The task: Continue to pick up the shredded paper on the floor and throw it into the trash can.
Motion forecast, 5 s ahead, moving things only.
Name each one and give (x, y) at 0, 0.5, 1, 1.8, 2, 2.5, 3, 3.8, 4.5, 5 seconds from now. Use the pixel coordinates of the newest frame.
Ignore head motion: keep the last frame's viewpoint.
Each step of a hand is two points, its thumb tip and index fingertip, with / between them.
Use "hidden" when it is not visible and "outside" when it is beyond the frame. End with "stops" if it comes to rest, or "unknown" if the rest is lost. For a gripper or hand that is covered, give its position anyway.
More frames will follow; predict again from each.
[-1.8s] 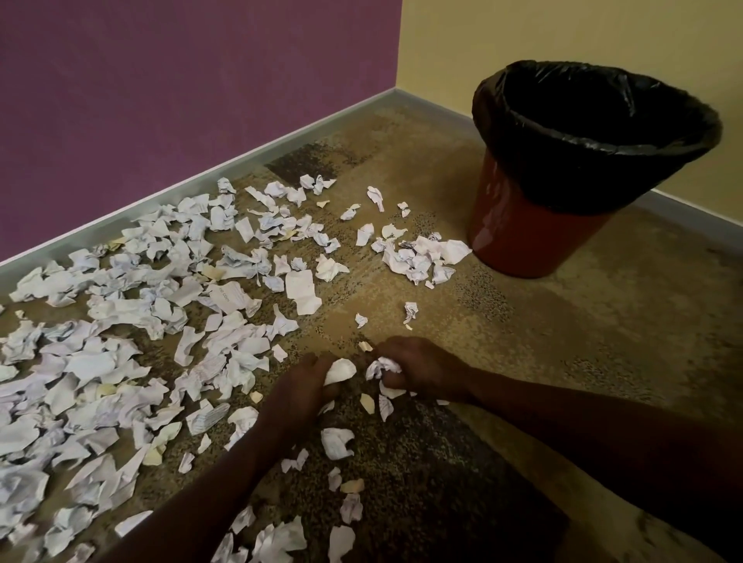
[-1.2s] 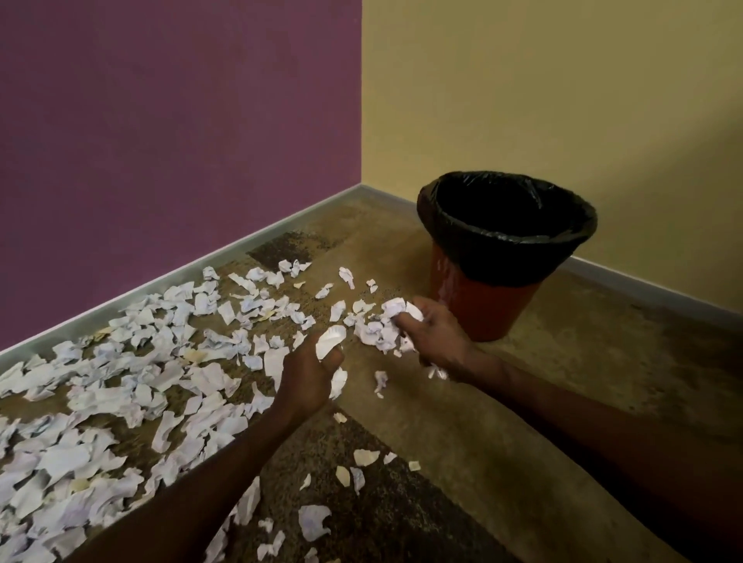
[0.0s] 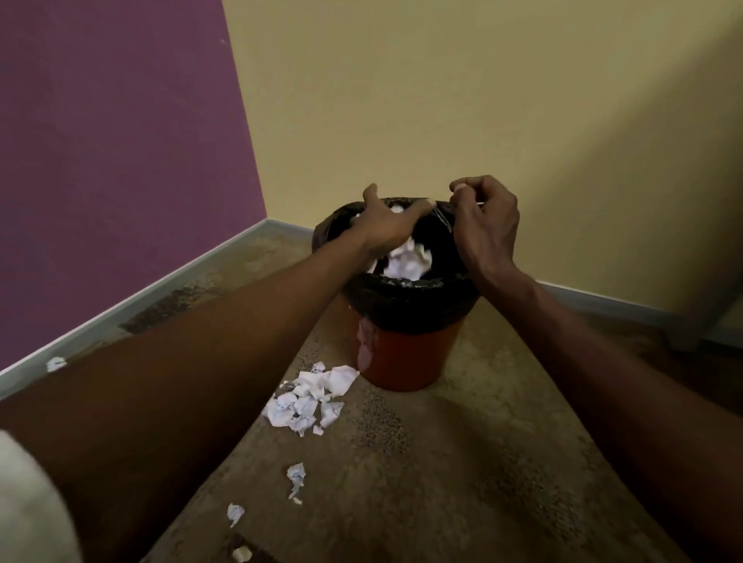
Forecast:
handful of white paper scraps: hidden hidden hidden (295, 557) outside outside (332, 559) outside outside outside
left hand: (431, 197)/(376, 192) (306, 219)/(325, 241) (241, 495)/(252, 471) outside outside outside outside outside outside outside
right hand: (466, 188)/(452, 188) (371, 234)/(365, 240) (302, 455)/(282, 445) outside/(297, 554) outside outside outside outside outside outside

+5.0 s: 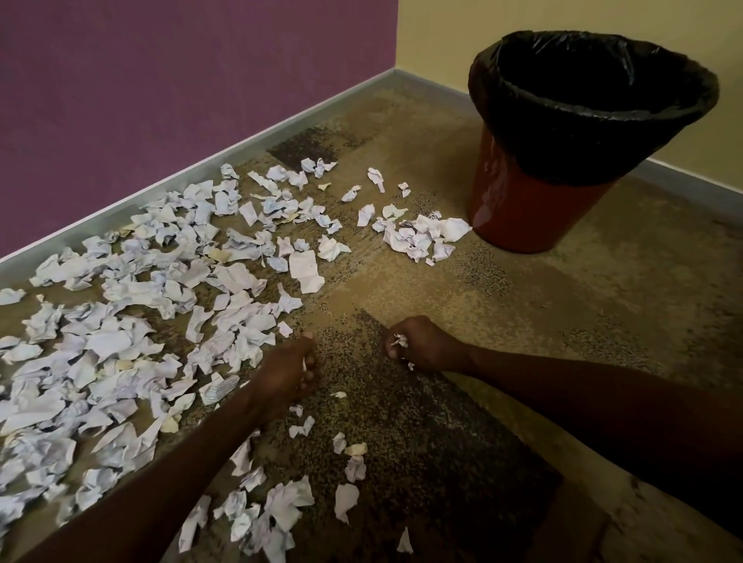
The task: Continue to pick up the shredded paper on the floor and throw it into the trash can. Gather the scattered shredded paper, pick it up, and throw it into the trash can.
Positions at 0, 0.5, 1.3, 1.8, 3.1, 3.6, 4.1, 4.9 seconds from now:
handful of white paper scraps: (305, 364) (328, 381) (463, 199) (570, 75) hidden hidden hidden hidden
handful of white paper scraps: (401, 342) (422, 336) (516, 150) (607, 69) hidden hidden hidden hidden
bunch of crumpled paper scraps: hidden hidden hidden hidden hidden (263, 459) (208, 480) (210, 472)
left hand: (313, 332)/(314, 353) (341, 389)/(337, 395) (464, 165)/(479, 171) outside unknown
right hand: (400, 351)/(397, 358) (405, 349)/(409, 350) (479, 148)/(480, 148) (609, 7)/(603, 31) unknown

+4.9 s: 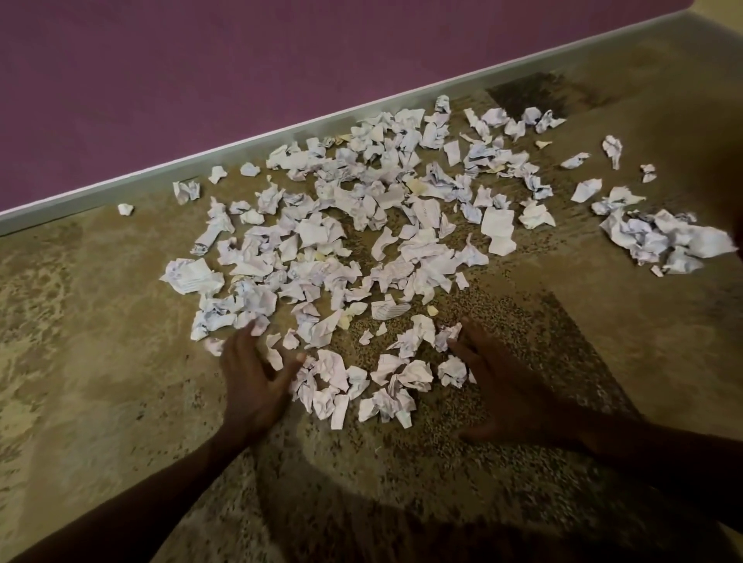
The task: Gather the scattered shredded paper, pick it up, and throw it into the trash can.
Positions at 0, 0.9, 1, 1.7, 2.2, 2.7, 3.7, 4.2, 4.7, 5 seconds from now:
bunch of crumpled paper scraps: (369, 377) (378, 394) (377, 391) (383, 349) (466, 237) (689, 142) hidden hidden hidden hidden
handful of white paper scraps: hidden hidden hidden (465, 315) (579, 266) outside hidden hidden hidden hidden
left hand: (302, 353)/(256, 321) (393, 431)/(368, 331) (393, 434)/(378, 342) (401, 359)/(396, 353) (489, 209)/(477, 253) (703, 81)/(731, 112) outside outside (540, 217)/(543, 216) (436, 276)/(433, 271)
right hand: (451, 434)/(452, 336) (380, 420)/(369, 375) (382, 420)/(372, 377) (453, 321)/(456, 302) (574, 255)/(571, 259) outside outside outside (659, 233)/(637, 237) (506, 359)/(478, 339)

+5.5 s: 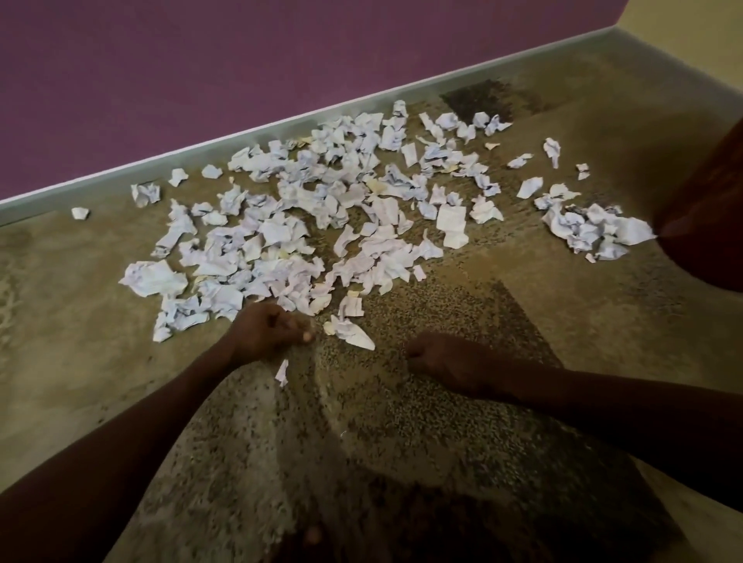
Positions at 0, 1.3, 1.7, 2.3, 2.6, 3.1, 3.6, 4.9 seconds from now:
few small paper scraps: hidden (277, 353) (277, 353) (278, 351) (303, 332) (356, 314) (352, 316) (313, 335)
few small paper scraps: (351, 333) (351, 333) (351, 333) (351, 333) (357, 339) (425, 323) (452, 327) (444, 323)
left hand: (310, 339)/(291, 337) (283, 352)/(289, 350) (283, 355)/(286, 357) (282, 352)/(286, 354) (312, 326)/(312, 335) (361, 316)/(357, 308) (348, 320)/(348, 295) (344, 339)/(321, 332)
right hand: (409, 361)/(417, 365) (354, 397)/(354, 403) (352, 419)/(344, 419) (362, 406)/(352, 408) (366, 357)/(360, 360) (415, 316)/(413, 321) (443, 320)/(441, 320) (434, 316)/(432, 314)

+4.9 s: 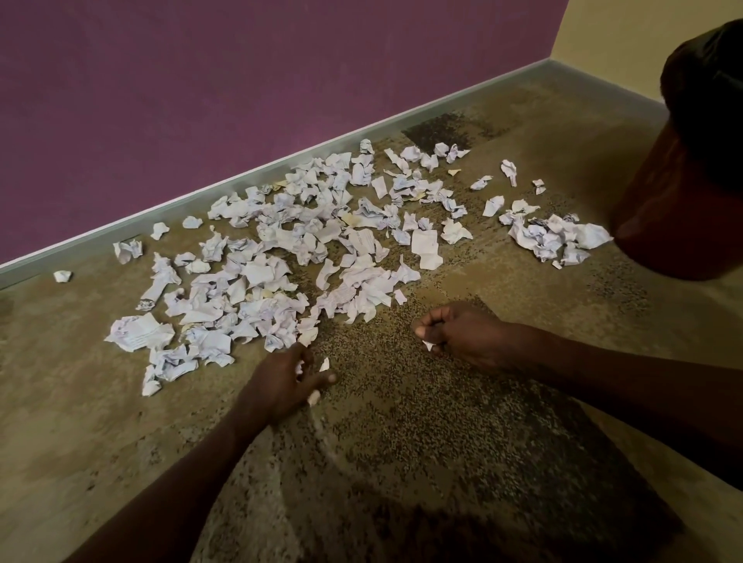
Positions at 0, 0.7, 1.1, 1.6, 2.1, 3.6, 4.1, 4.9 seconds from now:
few small paper scraps: (303, 369) (319, 372) (314, 400) (323, 428) (406, 276) hidden hidden hidden
few small paper scraps: (428, 342) (424, 346) (414, 347) (411, 348) (467, 303) hidden hidden hidden
left hand: (333, 370)/(311, 366) (329, 360)/(322, 359) (316, 379)/(326, 373) (342, 422)/(334, 415) (404, 257)/(410, 291) outside outside/(382, 1) (254, 145)/(254, 137)
right hand: (416, 336)/(414, 335) (413, 341)/(410, 340) (401, 341)/(397, 341) (400, 344)/(396, 345) (456, 291)/(456, 293) outside outside (317, 148)/(312, 121)

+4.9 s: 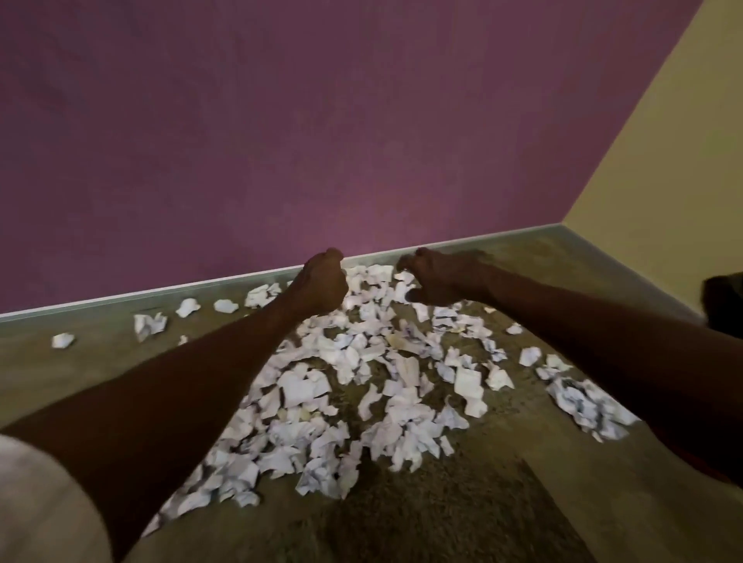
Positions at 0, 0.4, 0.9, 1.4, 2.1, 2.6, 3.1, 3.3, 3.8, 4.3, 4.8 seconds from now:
large handful of crumpled paper: hidden (221, 444) (220, 433) (253, 454) (268, 335) (410, 233) (609, 226) (702, 244) outside hidden hidden
large handful of crumpled paper: hidden (294, 396) (279, 402) (273, 444) (319, 330) (455, 240) (685, 246) outside outside hidden hidden
left hand: (339, 271)/(337, 261) (241, 365)/(208, 342) (234, 448)/(177, 410) (269, 474)/(246, 427) (272, 348)/(266, 331) (415, 240)/(409, 233) (616, 235)/(607, 225) (721, 253)/(701, 237) outside outside (578, 287)/(574, 298)
right hand: (405, 292)/(400, 263) (325, 387)/(314, 348) (310, 441)/(273, 367) (280, 469)/(261, 419) (323, 336)/(316, 311) (454, 254)/(452, 234) (682, 247)/(681, 249) outside outside outside (635, 291)/(630, 281)

